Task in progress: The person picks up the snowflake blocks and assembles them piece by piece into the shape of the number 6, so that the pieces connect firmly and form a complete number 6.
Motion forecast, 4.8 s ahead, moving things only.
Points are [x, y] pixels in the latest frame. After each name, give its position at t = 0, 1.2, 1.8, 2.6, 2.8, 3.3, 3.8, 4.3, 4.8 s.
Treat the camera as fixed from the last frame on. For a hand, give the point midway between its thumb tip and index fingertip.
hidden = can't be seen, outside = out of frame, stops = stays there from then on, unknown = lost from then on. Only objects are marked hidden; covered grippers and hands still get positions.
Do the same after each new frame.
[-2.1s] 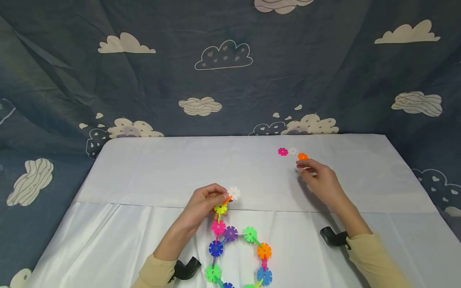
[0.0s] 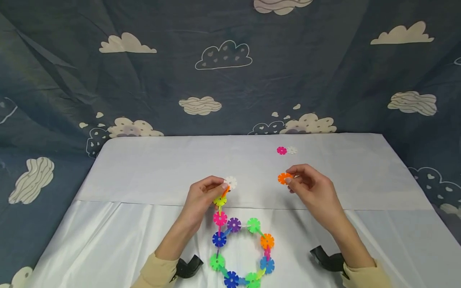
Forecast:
orange snowflake block: [285, 178] [254, 189] [253, 191] [251, 191] [252, 190] [251, 191] stops
left hand: [234, 185] [238, 188] stops
right hand: [293, 177] [263, 190] [261, 191] stops

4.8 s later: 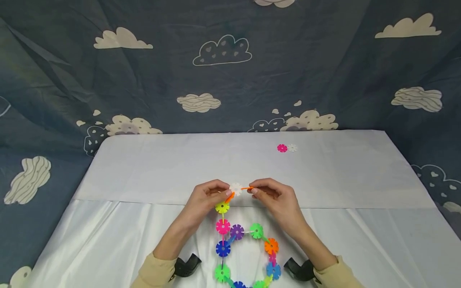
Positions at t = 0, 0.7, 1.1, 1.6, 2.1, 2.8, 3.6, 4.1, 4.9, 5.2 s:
right hand: [257, 189] [258, 188] [258, 188] [259, 188] [258, 190] [256, 192] [256, 191] [256, 191] [258, 189] [275, 177]

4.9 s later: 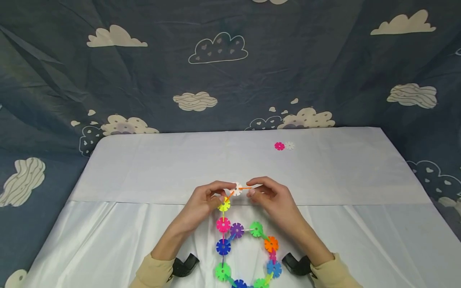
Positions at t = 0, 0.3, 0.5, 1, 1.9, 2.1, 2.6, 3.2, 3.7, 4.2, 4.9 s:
white snowflake block: [290, 146] [290, 146] [290, 146] [290, 145] [293, 164] [285, 173] [267, 184] [262, 185] [260, 186] [260, 184] [254, 179]
left hand: [237, 192] [236, 191] [235, 191] [234, 190] [235, 187] [236, 188] [243, 185] [243, 181] [250, 179] [250, 181] [245, 177]
right hand: [256, 187] [272, 175] [282, 165] [295, 142] [298, 161] [290, 170] [272, 179] [268, 182] [266, 184] [265, 182] [286, 157]

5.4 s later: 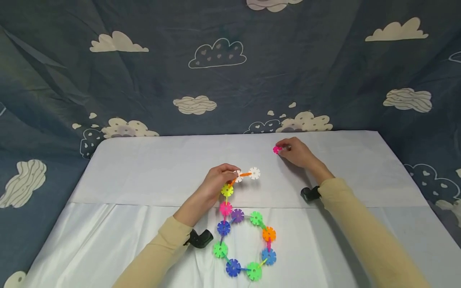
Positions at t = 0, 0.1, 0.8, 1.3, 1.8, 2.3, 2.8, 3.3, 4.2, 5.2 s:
multicolored snowflake block assembly: [237, 216] [237, 216] [238, 217] [238, 216] [238, 216] [239, 218] [240, 217] [241, 217] [242, 216] [241, 194]
orange snowflake block: [246, 174] [246, 174] [247, 176] [248, 176] [246, 177] [245, 177] [244, 176] [245, 176] [246, 175] [246, 158]
white snowflake block: [254, 173] [254, 173] [256, 175] [257, 176] [256, 177] [254, 177] [254, 177] [255, 177] [255, 174] [252, 158]
pink snowflake block: [277, 150] [277, 151] [270, 167] [270, 175] [266, 177] [263, 177] [262, 178] [262, 176] [264, 174] [260, 158]
left hand: [245, 172] [246, 172] [247, 169] [256, 176] [257, 177] [256, 177] [256, 176] [257, 176] [249, 174] [246, 156]
right hand: [284, 149] [284, 150] [278, 167] [277, 176] [272, 180] [271, 180] [270, 180] [269, 178] [278, 179] [265, 196]

